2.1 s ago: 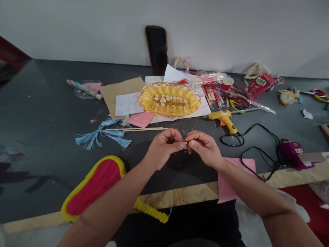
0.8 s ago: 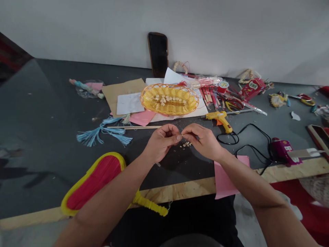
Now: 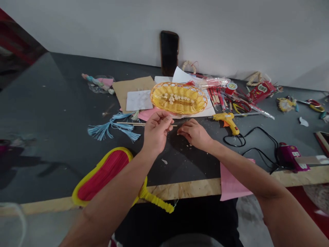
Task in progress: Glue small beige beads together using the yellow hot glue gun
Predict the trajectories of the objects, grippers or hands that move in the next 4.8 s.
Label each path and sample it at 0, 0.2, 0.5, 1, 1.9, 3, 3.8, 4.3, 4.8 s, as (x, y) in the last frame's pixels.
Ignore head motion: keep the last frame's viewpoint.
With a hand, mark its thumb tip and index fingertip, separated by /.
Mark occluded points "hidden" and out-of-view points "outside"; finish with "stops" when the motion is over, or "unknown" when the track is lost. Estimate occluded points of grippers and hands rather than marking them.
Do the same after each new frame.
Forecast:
yellow hot glue gun: (227, 120) (227, 120) (227, 120) (227, 120) (226, 118) (215, 131) (213, 133) stops
small beige bead: hidden hidden hidden hidden (199, 141) (184, 128) stops
left hand: (175, 117)/(169, 117) (174, 118)/(169, 116) (174, 118)/(168, 116) (188, 131)/(186, 131) (198, 141)/(198, 145) (188, 124)/(183, 128) stops
right hand: (180, 133)/(178, 135) (183, 132)/(178, 134) (186, 131)/(184, 132) (228, 131)/(226, 128) (229, 126)/(231, 126) (222, 135)/(207, 142) (217, 139)/(209, 147) (216, 138)/(210, 149) (215, 139)/(211, 149)

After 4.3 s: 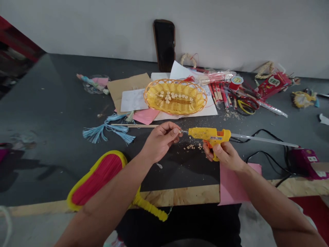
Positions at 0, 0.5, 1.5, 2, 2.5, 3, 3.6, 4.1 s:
yellow hot glue gun: (211, 137) (211, 137) (214, 132) (222, 127) (228, 123) stops
small beige bead cluster: (175, 135) (175, 135) (175, 135) (175, 135) (175, 135) (175, 136) (187, 130) (188, 136)
small beige bead: (180, 132) (181, 132) (173, 125) (151, 113) (151, 115) (154, 114) (178, 128) (186, 135)
left hand: (182, 130)/(178, 132) (182, 130)/(178, 132) (175, 124)/(172, 125) (152, 111)/(150, 114) (155, 112)/(154, 115) (158, 113)/(157, 117) (179, 126)/(177, 128) (187, 135)/(185, 135)
right hand: (215, 144)/(209, 154) (214, 145)/(209, 154) (219, 138)/(207, 144) unknown

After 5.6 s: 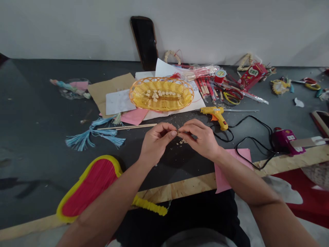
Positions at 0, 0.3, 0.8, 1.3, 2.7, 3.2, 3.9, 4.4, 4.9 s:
left hand: (178, 132)/(175, 131) (179, 132)/(174, 132) (180, 133)/(179, 133) (180, 134)/(178, 136) (182, 137)/(178, 140) stops
right hand: (180, 133)/(178, 133) (180, 134)/(177, 134) (182, 132)/(180, 132) (181, 136)/(179, 132) (180, 138)/(177, 136) stops

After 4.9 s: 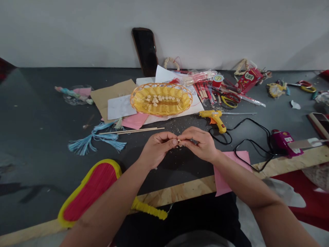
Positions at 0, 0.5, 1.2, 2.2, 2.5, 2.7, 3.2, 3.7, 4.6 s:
small beige bead cluster: (179, 141) (179, 140) (179, 138) (193, 122) (193, 122) (195, 122) (195, 121) (173, 129) (170, 129)
left hand: (180, 142)/(178, 142) (180, 141)/(178, 142) (180, 139)/(178, 136) (179, 138)/(175, 141) (171, 133)/(167, 139) (166, 129)/(162, 138) (137, 117)/(136, 129) (143, 119)/(143, 128) (145, 119)/(146, 125)
right hand: (179, 143)/(177, 140) (178, 146)/(175, 138) (181, 139)/(176, 138) (192, 124)/(191, 123) (194, 123)/(192, 122) (196, 121)/(194, 123) (195, 122)/(195, 123) (177, 131)/(172, 131) (175, 127)/(169, 126)

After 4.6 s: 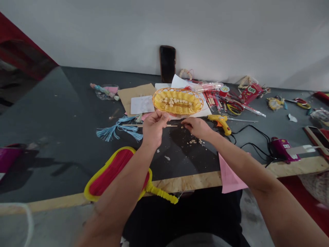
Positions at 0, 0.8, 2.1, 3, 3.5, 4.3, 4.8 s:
yellow hot glue gun: (221, 121) (221, 121) (221, 121) (220, 120) (224, 120) (215, 124) (215, 125)
small beige bead: hidden hidden (192, 141) (192, 129) (188, 124) stops
left hand: (170, 112)/(168, 118) (189, 143)/(191, 141) (191, 143)/(191, 142) (194, 130)/(191, 128) (190, 124)/(187, 122) stops
right hand: (187, 126)/(181, 124) (210, 127)/(205, 124) (210, 130)/(204, 130) (222, 126)/(226, 129) (225, 130)/(222, 125) (216, 132)/(210, 127) (216, 132)/(209, 131)

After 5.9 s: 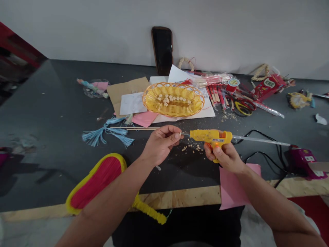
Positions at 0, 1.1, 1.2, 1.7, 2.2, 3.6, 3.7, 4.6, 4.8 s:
yellow hot glue gun: (213, 138) (212, 138) (213, 133) (227, 128) stops
small beige bead cluster: (179, 130) (179, 130) (179, 130) (179, 130) (176, 130) (194, 147) stops
small beige bead: (181, 134) (178, 131) (176, 128) (170, 124) (167, 123) (192, 147) hidden hidden hidden
left hand: (183, 135)/(179, 133) (180, 133)/(175, 131) (178, 131)/(174, 129) (172, 126)/(167, 124) (169, 124)/(166, 123) (194, 148)/(190, 146) stops
right hand: (214, 147)/(207, 141) (215, 143)/(206, 147) (217, 135)/(208, 143) (231, 123)/(234, 129) (183, 130)/(174, 132) (192, 152)/(193, 149) (192, 153)/(193, 149) (190, 157)/(193, 149) (192, 152)/(192, 148)

